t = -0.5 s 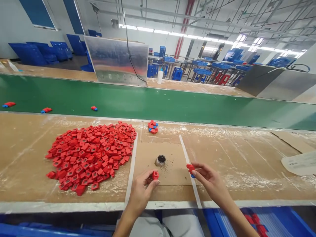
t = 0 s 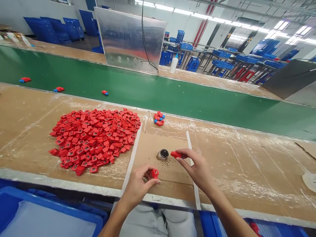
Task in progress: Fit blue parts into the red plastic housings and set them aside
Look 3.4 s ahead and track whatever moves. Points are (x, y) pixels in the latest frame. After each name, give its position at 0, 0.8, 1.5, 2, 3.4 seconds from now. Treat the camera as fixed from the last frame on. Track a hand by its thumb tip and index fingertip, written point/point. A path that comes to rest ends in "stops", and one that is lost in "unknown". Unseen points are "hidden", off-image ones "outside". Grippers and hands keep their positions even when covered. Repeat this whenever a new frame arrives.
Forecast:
red and blue plastic part: (176, 155) (169, 155) (166, 156) (164, 155) (154, 177)
left hand: (160, 180)/(157, 175) (161, 179)/(159, 178) (161, 180)/(159, 178) (158, 178)/(159, 175) (155, 181)/(157, 186)
right hand: (178, 158)/(176, 153) (174, 157)/(172, 154) (174, 157)/(169, 156) (172, 156)/(168, 154) (163, 180)/(160, 182)

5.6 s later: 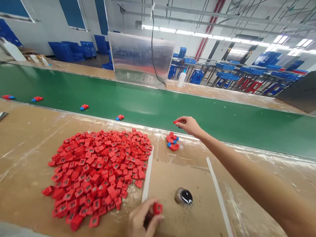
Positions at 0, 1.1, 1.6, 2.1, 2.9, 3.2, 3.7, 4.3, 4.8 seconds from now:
red and blue plastic part: (176, 123) (205, 217) (201, 215) (200, 220) (186, 236) outside (213, 231) (303, 218) (303, 218)
red and blue plastic part: (120, 118) (120, 118) (120, 118) (120, 118) (120, 118) (120, 118) (120, 118) (120, 118) (163, 125)
red square plastic housing: (157, 209) (179, 224) (180, 225) (179, 226) (180, 230) (176, 233) (201, 228) (290, 210) (290, 210)
left hand: (160, 212)/(159, 201) (187, 236)/(183, 231) outside/(184, 231) outside/(185, 230) outside outside outside/(173, 211) (143, 180)/(141, 176) (140, 187)/(143, 179)
right hand: (176, 124)/(176, 123) (207, 210)/(200, 201) (205, 209)/(197, 200) (204, 218)/(198, 209) outside outside outside/(218, 225) (241, 169)/(238, 163) (160, 125)/(163, 125)

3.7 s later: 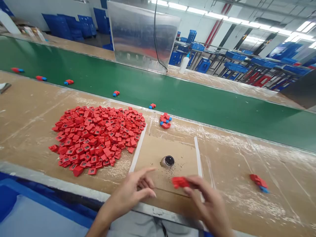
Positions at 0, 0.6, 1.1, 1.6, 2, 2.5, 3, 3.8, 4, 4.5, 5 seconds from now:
red and blue plastic part: (184, 182) (261, 183) stops
red and blue plastic part: (153, 106) (153, 106) (157, 106) (177, 113) (200, 163) (187, 164) (178, 162) (175, 163) (176, 160) (168, 176) (163, 183)
red square plastic housing: (176, 182) (253, 177) stops
red square plastic housing: hidden hidden hidden (128, 160) (141, 169) (152, 172) (153, 173) (155, 179) (156, 179) (156, 181) (157, 183)
left hand: (151, 186)/(154, 169) (133, 147)/(132, 146) (130, 153)/(134, 149) (128, 161)/(134, 149) (143, 169)/(144, 163) (152, 171)/(157, 166) (156, 177)/(156, 170) (160, 187)/(160, 179) (160, 188)/(161, 180) (160, 188)/(163, 180) (161, 190)/(166, 185)
right hand: (191, 187)/(189, 180) (218, 143)/(218, 140) (154, 108)/(158, 108) (177, 114)/(176, 109) (200, 164)/(194, 155) (188, 166)/(184, 157) (179, 163)/(175, 158) (177, 163)/(172, 160) (177, 162)/(173, 157) (172, 178)/(167, 172) (166, 185)/(161, 181)

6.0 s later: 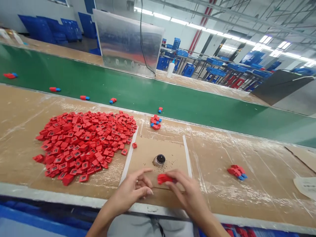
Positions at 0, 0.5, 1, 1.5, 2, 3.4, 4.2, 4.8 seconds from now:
red and blue plastic part: (168, 178) (188, 177) (208, 176) (227, 174) stops
red and blue plastic part: (160, 110) (160, 110) (165, 111) (178, 146) (173, 162) (161, 171) (153, 181) (146, 185)
red square plastic housing: (161, 179) (183, 176) (203, 173) (222, 170) stops
red square plastic housing: hidden hidden (124, 156) (127, 164) (137, 172) (150, 180) (150, 181) (147, 185)
left hand: (150, 185)/(152, 171) (127, 151)/(128, 150) (122, 159)/(125, 157) (131, 164)/(132, 163) (140, 174)/(143, 176) (156, 190)/(153, 184) (155, 190)/(155, 186) (150, 192)/(154, 188)
right hand: (173, 179)/(170, 176) (209, 149)/(208, 145) (164, 112)/(165, 112) (179, 146)/(176, 143) (175, 162)/(169, 155) (166, 172)/(161, 167) (159, 183)/(154, 179) (156, 187)/(150, 188)

